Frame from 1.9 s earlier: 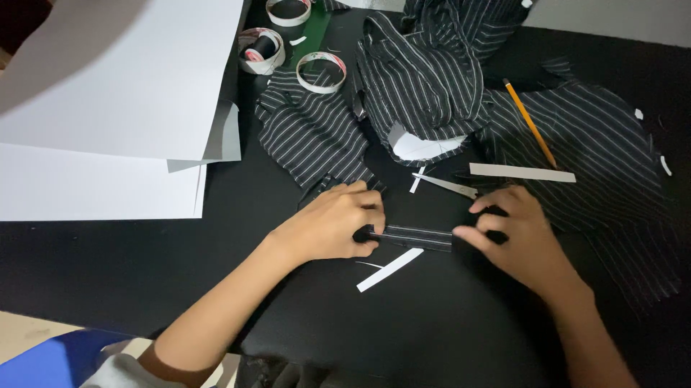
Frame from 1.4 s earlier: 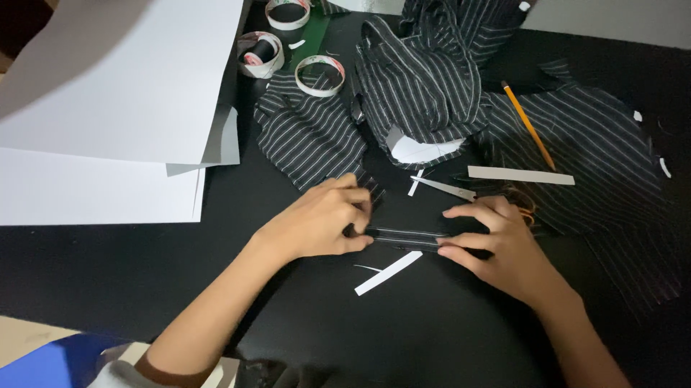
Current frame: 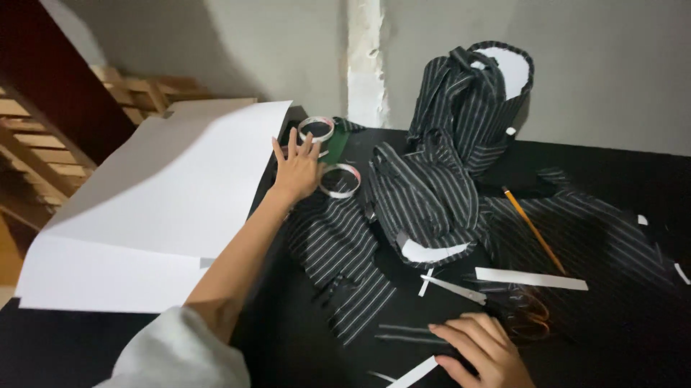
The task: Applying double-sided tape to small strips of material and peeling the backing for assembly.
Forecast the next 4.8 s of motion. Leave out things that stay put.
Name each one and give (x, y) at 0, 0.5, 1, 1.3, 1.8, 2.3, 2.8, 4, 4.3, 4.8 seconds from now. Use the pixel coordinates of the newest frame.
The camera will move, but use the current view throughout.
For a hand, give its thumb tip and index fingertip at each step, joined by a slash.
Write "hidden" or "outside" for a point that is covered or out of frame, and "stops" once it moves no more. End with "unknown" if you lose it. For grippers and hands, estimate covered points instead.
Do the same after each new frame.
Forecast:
roll of white double-sided tape: (316, 129) (314, 143) (423, 304) (425, 316) (423, 295) (427, 301) (431, 284) (452, 290) (458, 344) (463, 340)
left hand: (326, 164)/(318, 142) (319, 154)/(311, 149) (396, 345)/(399, 330) (391, 341)/(402, 330) (396, 286)/(402, 271) (403, 311)/(420, 277) (409, 300)/(400, 293) (398, 334)/(392, 339) outside/(390, 379) outside/(378, 345)
right hand: (437, 355)/(433, 327) (436, 350)/(435, 324) (437, 343)/(479, 317) (448, 321)/(454, 289) (455, 315)/(458, 295) (408, 336)/(416, 325) (418, 315)/(411, 301) (441, 319)/(434, 311) (439, 383)/(446, 380) (453, 373)/(432, 357)

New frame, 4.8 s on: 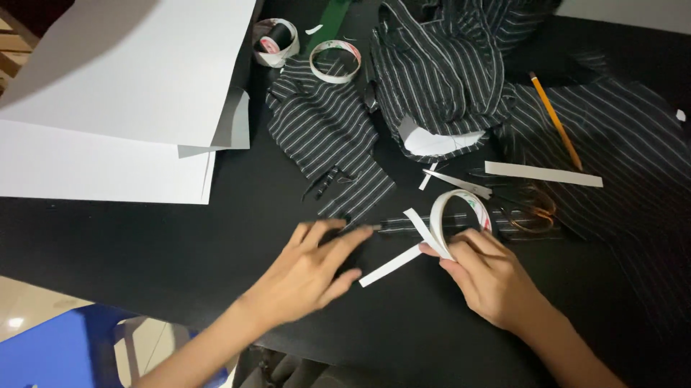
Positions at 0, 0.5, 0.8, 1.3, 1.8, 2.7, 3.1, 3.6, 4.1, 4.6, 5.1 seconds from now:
roll of white double-sided tape: (461, 224) (472, 222) (471, 215) (482, 214) (484, 212) (687, 180) (679, 200) (643, 195) stops
white paper strip: (392, 265) (404, 263) (410, 249) (410, 249) (410, 249) (410, 249) (410, 249) (410, 249) (410, 249) (410, 249) (375, 242)
piece of tape with white backing: hidden hidden hidden hidden hidden (374, 230) (406, 197) (407, 246) (399, 245) (398, 264) (390, 264)
left hand: (361, 273)/(369, 232) (369, 289)/(375, 279) (373, 257)/(376, 249) (423, 245)/(427, 236) (422, 246)/(425, 243) (326, 221)/(344, 221) (344, 206)/(397, 208) (363, 230)/(401, 246) (358, 230)/(362, 198) (370, 278)/(369, 244) (371, 265)/(358, 259)
right hand: (444, 258)/(424, 244) (445, 255)/(446, 260) (451, 254)/(445, 246) (457, 244)/(453, 233) (463, 248)/(454, 236) outside/(673, 237) (653, 184)/(683, 160) (429, 246)/(428, 244) (428, 250)/(431, 248) (427, 263)/(421, 268) (416, 267)/(416, 271)

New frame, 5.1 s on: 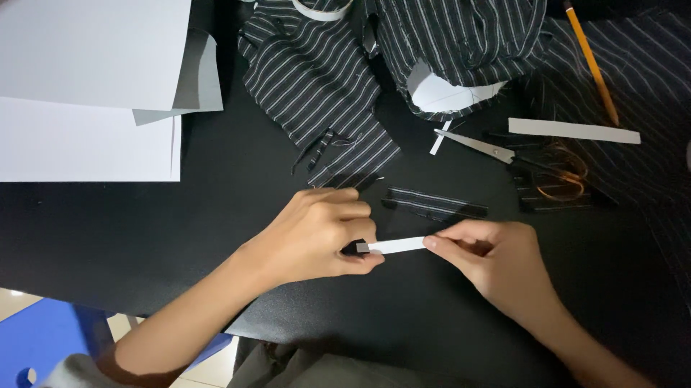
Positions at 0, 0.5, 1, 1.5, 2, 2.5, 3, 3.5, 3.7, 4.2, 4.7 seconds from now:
white paper strip: (397, 246) (397, 246) (395, 247) (397, 249) (400, 255) (401, 242) (416, 218) (411, 215) (419, 235) (408, 240) (419, 240)
left hand: (379, 247)/(363, 241) (374, 252)/(354, 246) (373, 253)/(352, 249) (397, 273)/(398, 211) (402, 250)/(413, 268) (400, 250)/(406, 248) (390, 221)/(393, 225) (399, 221)/(401, 203) (415, 231)/(416, 228) (412, 242)/(412, 238) (406, 231)/(420, 243)
right hand: (428, 246)/(428, 249) (421, 242)/(432, 255) (418, 243)/(435, 260) (414, 246)/(419, 248) (415, 250)/(418, 255) (431, 230)/(459, 201) (449, 221)/(440, 228) (438, 228)/(419, 215) (425, 241)/(408, 236) (420, 242)/(413, 250) (422, 244)/(418, 258)

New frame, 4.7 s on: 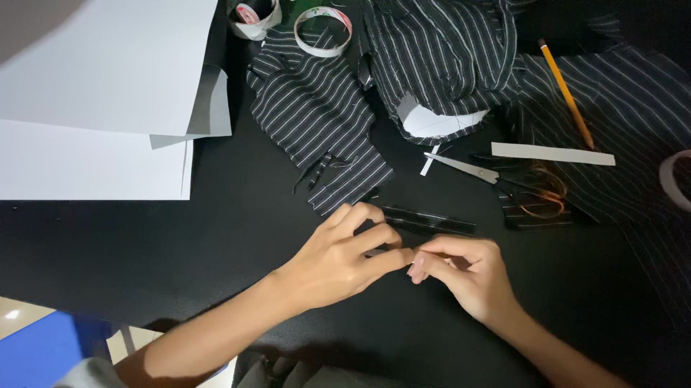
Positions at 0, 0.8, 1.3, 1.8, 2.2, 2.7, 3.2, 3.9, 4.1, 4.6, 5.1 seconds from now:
left hand: (398, 246)/(411, 256) (395, 247)/(405, 252) (399, 243)/(401, 253) (397, 243)/(405, 250) (396, 242)/(405, 252) (395, 253)/(406, 252) (399, 250)/(412, 252) (401, 256)/(401, 247) (402, 257)/(405, 253) (402, 255)/(406, 255) (401, 261)/(402, 259)
right hand: (415, 259)/(411, 272) (415, 258)/(408, 270) (417, 255)/(408, 267) (414, 259)/(407, 259) (413, 258)/(406, 261) (415, 258)/(407, 259) (413, 261)/(408, 268) (412, 261)/(407, 266) (411, 263)/(405, 266) (412, 264)/(406, 264) (407, 268)/(403, 272)

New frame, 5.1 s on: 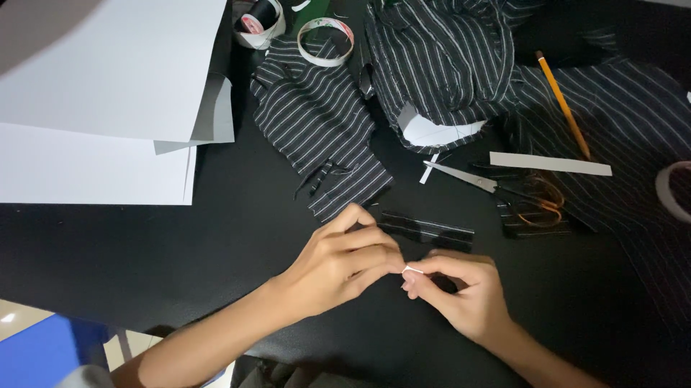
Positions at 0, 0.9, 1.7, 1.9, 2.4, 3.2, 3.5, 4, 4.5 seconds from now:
white paper strip: (408, 268) (408, 268) (399, 272) (397, 270) (430, 206) (398, 237) stops
piece of tape with white backing: hidden hidden hidden hidden (302, 165) (254, 171) stops
left hand: (402, 267)/(403, 265) (403, 265)/(403, 265) (401, 261)/(394, 259) (401, 258)/(395, 259) (278, 156)/(277, 164) (390, 245)/(388, 230) (389, 244)/(388, 223) (386, 235)/(387, 222) (385, 237)/(387, 219)
right hand: (408, 274)/(404, 278) (405, 271)/(402, 277) (405, 270)/(403, 283) (408, 269)/(404, 281) (474, 219)/(458, 227) (440, 242)/(430, 254) stops

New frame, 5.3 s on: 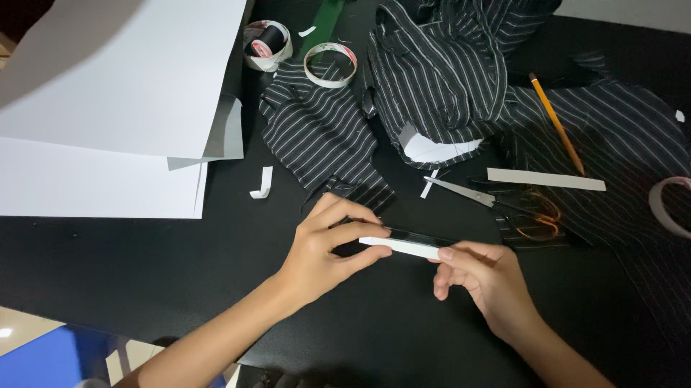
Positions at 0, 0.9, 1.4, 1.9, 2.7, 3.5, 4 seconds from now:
white paper strip: (402, 247) (404, 246) (406, 250) (414, 259) (406, 267) (406, 273) (403, 279)
left hand: (390, 250)/(390, 233) (391, 252)/(392, 232) (391, 255)/(394, 241) (392, 264)/(393, 250) (392, 257)/(403, 256) (394, 271)/(398, 271) (401, 277)/(407, 276)
right hand: (439, 253)/(431, 267) (439, 253)/(427, 262) (440, 254)/(429, 265) (443, 256)/(440, 274) (432, 273)/(421, 267) (430, 272)/(427, 284) (417, 280)/(414, 279)

